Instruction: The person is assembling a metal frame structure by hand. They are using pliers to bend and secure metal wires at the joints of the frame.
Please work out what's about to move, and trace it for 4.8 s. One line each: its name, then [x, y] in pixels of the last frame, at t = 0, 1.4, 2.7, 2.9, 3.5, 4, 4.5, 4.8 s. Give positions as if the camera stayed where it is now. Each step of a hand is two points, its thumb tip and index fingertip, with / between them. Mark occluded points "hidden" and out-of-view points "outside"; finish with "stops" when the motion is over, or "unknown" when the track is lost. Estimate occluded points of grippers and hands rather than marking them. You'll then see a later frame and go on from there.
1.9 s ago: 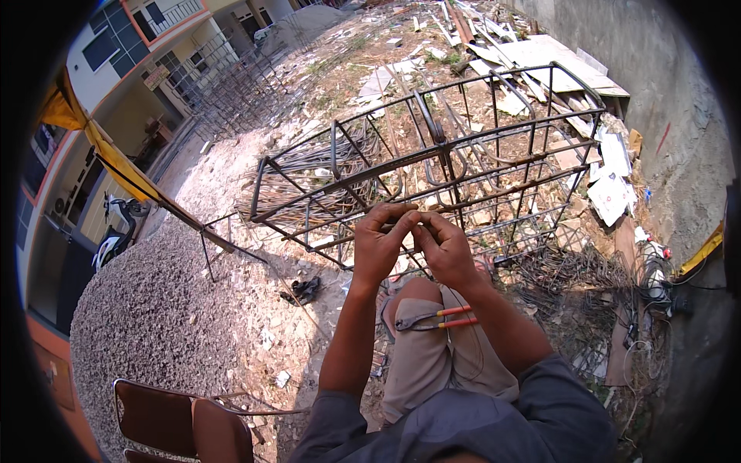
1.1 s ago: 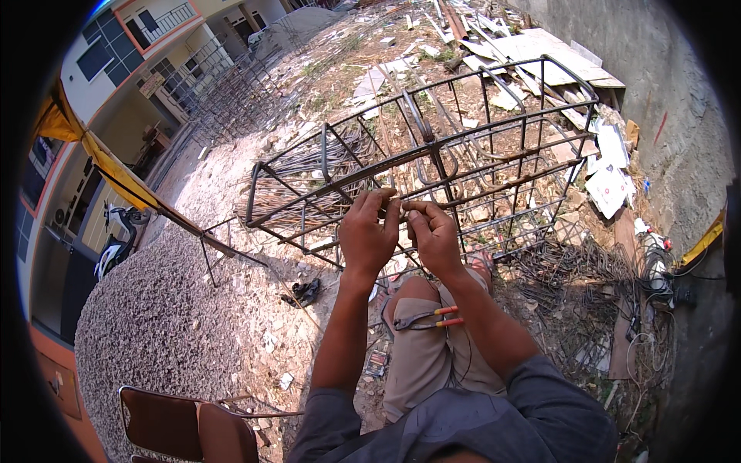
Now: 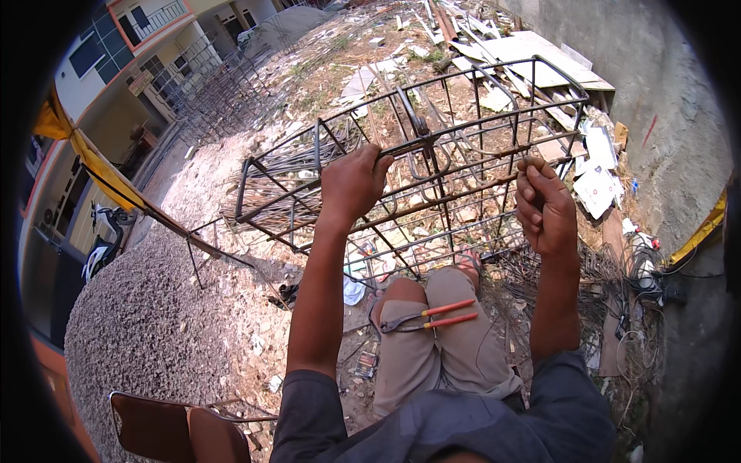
long rusty L-shaped rebar rod: hidden hidden [291, 306] [281, 310] [278, 363] [262, 413] [254, 436] [270, 424]
thin metal tie wire: [520, 166] hidden hidden hidden hidden [305, 343] [303, 401] [312, 434]
left hand: [388, 158]/[376, 160] [258, 276]/[260, 272] [322, 333]/[327, 328] [308, 339]/[310, 333] [283, 445]/[282, 429] outside unknown
right hand: [532, 168]/[519, 166] [362, 174]/[365, 170] [354, 147]/[353, 144] [335, 153]/[337, 152] [348, 224]/[352, 230] [293, 327]/[292, 304] [256, 331]/[249, 343] [268, 381]/[260, 396]

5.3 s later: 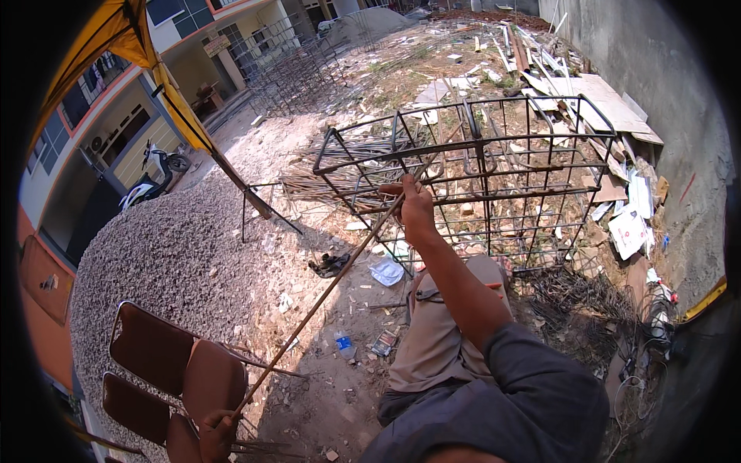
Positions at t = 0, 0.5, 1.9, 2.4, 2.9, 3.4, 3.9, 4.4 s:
long rusty L-shaped rebar rod: [324, 294] [338, 270] [418, 181] [468, 151] [468, 140] [468, 136] [464, 131] [463, 139]
left hand: [223, 417]/[234, 420] [214, 410]/[220, 403] [410, 200]/[419, 196] [469, 156]/[463, 170] [471, 143]/[467, 150] [470, 147]/[473, 149] [479, 149]/[479, 144] [481, 157]/[475, 137]
right hand: [409, 173]/[392, 180] [388, 201]/[381, 210] [584, 163]/[549, 156] [570, 177]/[572, 173] [517, 181]/[522, 183] [514, 158]/[525, 159] [518, 159]/[513, 137] [498, 180]/[496, 165]

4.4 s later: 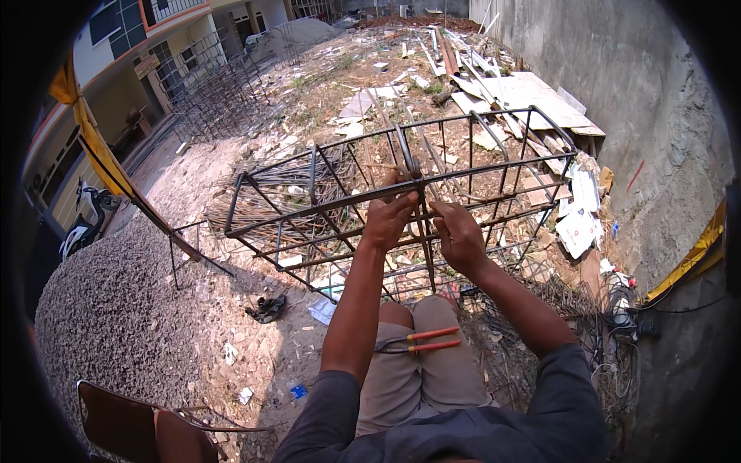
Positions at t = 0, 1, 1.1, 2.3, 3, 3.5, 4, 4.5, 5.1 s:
long rusty L-shaped rebar rod: [394, 174] [381, 180] [381, 181] [389, 193] [382, 190] [377, 186] [398, 168] stops
left hand: [416, 194]/[407, 167] [383, 186]/[384, 175] [383, 187]/[384, 174] [386, 198]/[387, 197] [378, 193]/[386, 194] [400, 213]/[389, 196] [404, 200]/[396, 191] stops
right hand: [438, 220]/[435, 202] [441, 229]/[442, 221] [441, 231]/[443, 223] [450, 233]/[461, 229] [445, 208]/[463, 204] [448, 194]/[470, 187] [444, 191]/[466, 185] [481, 181]/[487, 182] [470, 182]/[461, 206]

